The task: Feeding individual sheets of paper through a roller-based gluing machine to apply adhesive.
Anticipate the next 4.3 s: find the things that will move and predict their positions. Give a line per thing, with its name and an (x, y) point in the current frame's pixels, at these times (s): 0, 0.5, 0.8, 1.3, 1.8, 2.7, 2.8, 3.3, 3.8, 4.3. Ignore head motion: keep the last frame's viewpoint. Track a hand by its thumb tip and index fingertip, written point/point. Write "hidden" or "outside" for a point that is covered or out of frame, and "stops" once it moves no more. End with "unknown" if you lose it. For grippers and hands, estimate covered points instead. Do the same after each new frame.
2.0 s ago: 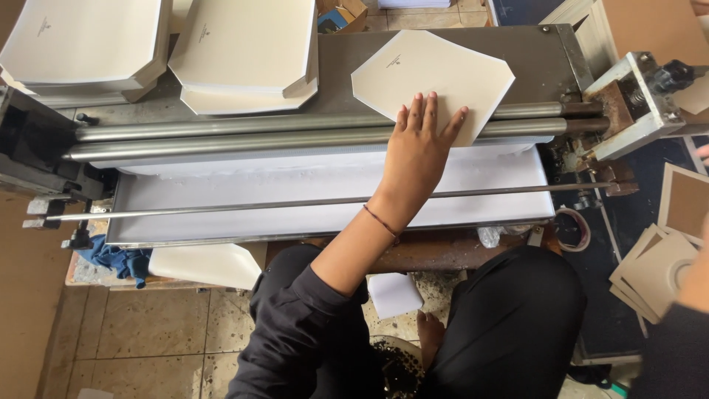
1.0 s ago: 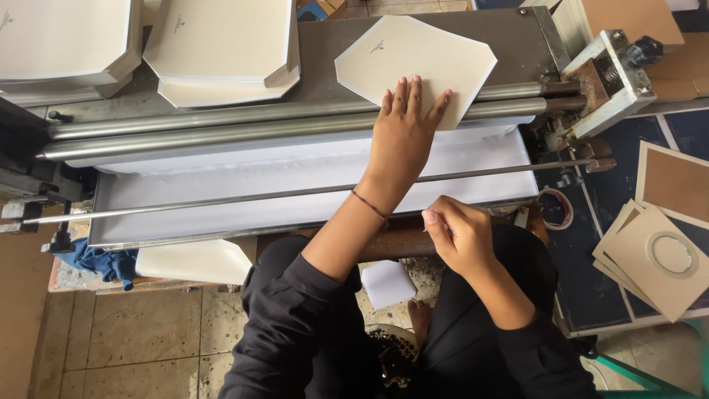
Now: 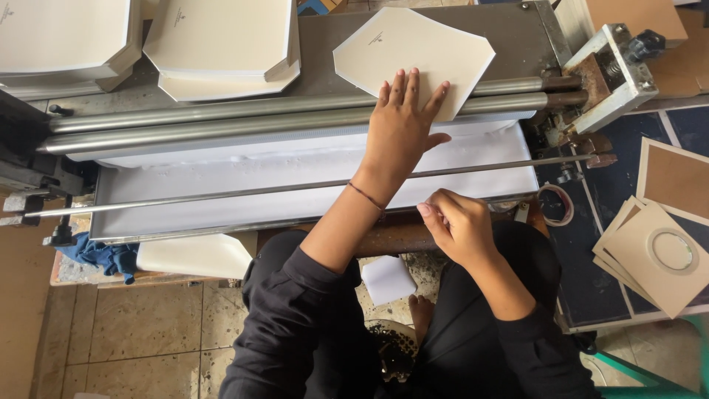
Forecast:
cream octagonal paper sheet: (413, 61) (415, 65) (404, 64) (376, 52) (370, 42) (374, 50) (378, 57) (391, 114) (402, 184) (539, 138)
cream octagonal paper sheet: (219, 27) (219, 27) (219, 27) (219, 27) (219, 27) (219, 27) (219, 27) (219, 27) (210, 40) (215, 38)
left hand: (448, 138)/(446, 82) (442, 132)/(432, 100) (421, 129)/(414, 109) (421, 99)/(399, 90) (409, 74)/(383, 79) (404, 82)/(383, 65) (404, 82)/(383, 61) (346, 44)/(332, 31) (293, 71)/(262, 44) (273, 61)/(263, 50)
right hand: (423, 205)/(430, 216) (427, 206)/(433, 218) (426, 206)/(431, 216) (427, 202)/(431, 213) (427, 201)/(434, 213) (430, 201)/(433, 213) (430, 200)/(433, 212) (433, 180)/(436, 158) (473, 197)/(460, 202) (563, 186)/(573, 195)

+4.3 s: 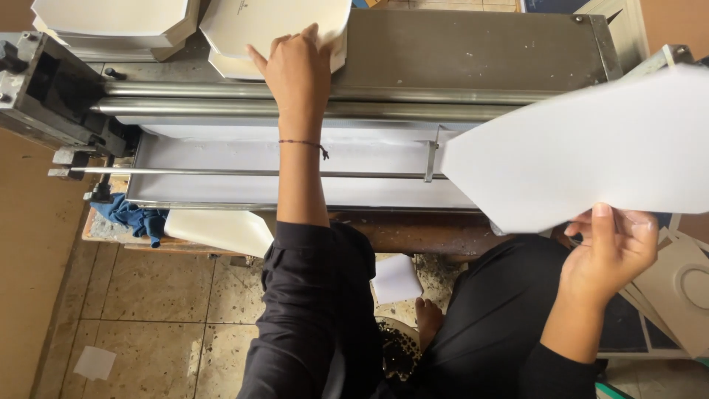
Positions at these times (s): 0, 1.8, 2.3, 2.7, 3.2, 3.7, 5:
cream octagonal paper sheet: (587, 155) hidden (662, 29) stops
cream octagonal paper sheet: (275, 20) (446, 37) (439, 36) (427, 38) (427, 39) (428, 38) (449, 135)
left hand: (324, 49)/(316, 37) (440, 79)/(462, 50) (448, 82)/(432, 55) (454, 83)/(423, 52) (456, 84)/(423, 67) (456, 87)/(424, 66) (406, 49)/(378, 37)

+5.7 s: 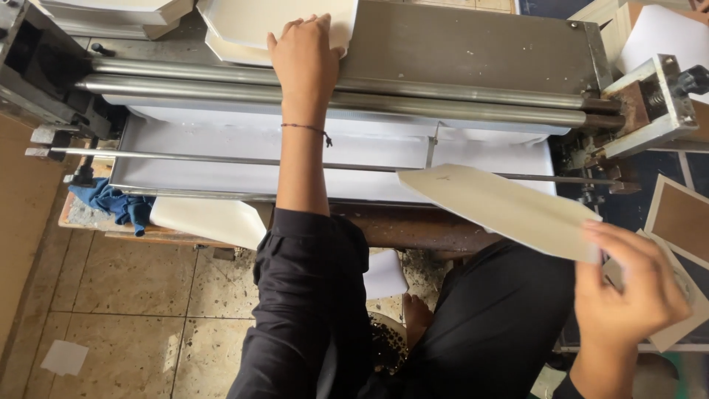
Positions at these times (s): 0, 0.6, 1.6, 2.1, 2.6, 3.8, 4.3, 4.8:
cream octagonal paper sheet: (504, 211) (587, 138) (624, 70) (648, 28) stops
left hand: (336, 49)/(325, 37) (321, 42)/(326, 39) (322, 41)/(327, 45) (335, 20)/(337, 25) (339, 16)/(336, 26) (333, 35)/(322, 3) (329, 40)/(332, 22) (337, 32)/(334, 27)
right hand: (597, 225)/(589, 232) (584, 217)/(599, 225) unknown

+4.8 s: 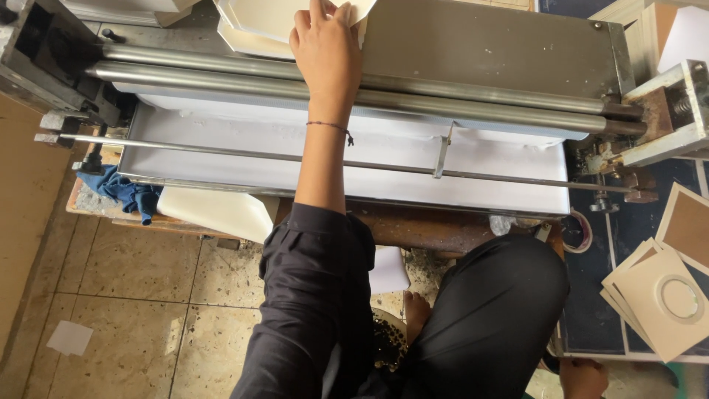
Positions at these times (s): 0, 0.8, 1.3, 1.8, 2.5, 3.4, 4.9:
cream octagonal paper sheet: (286, 13) (284, 18) (285, 19) (280, 16) (286, 8) outside (468, 38)
black smartphone: hidden (573, 364) (633, 327) (708, 282) (628, 207) hidden hidden
left hand: (352, 24)/(350, 19) (350, 21)/(344, 17) (356, 21)/(345, 21) (352, 22)/(344, 12) (349, 19)/(347, 24) (411, 23)/outside (489, 54)/(441, 68)
right hand: (567, 348)/(573, 359) (586, 356)/(590, 366) unknown

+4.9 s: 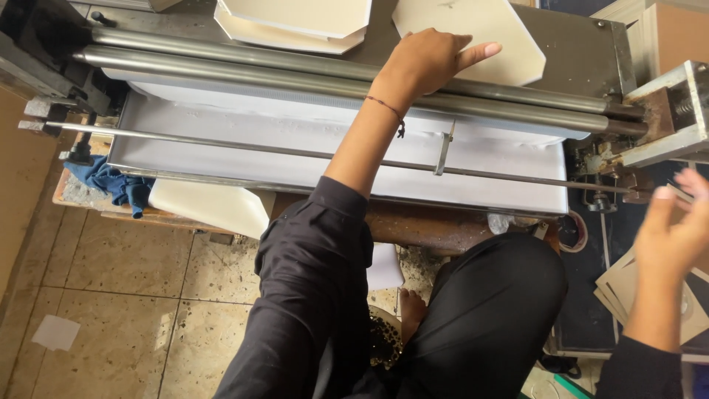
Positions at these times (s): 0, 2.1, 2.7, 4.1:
cream octagonal paper sheet: (471, 35) (698, 44) stops
cream octagonal paper sheet: (295, 11) (281, 3) (278, 3) hidden
left hand: (496, 51)/(445, 64) (327, 29)/(328, 22) (324, 19)/(330, 16) unknown

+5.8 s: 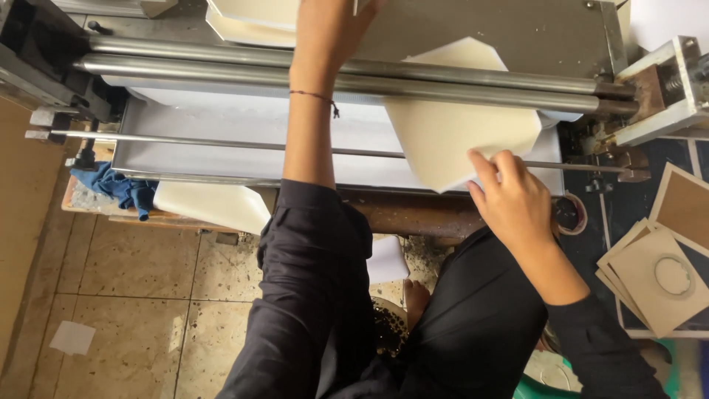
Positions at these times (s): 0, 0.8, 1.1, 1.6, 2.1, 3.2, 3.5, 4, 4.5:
cream octagonal paper sheet: (463, 115) (599, 105) (656, 101) outside (701, 34) outside stops
cream octagonal paper sheet: (260, 9) outside outside outside outside outside outside (469, 21) (487, 22)

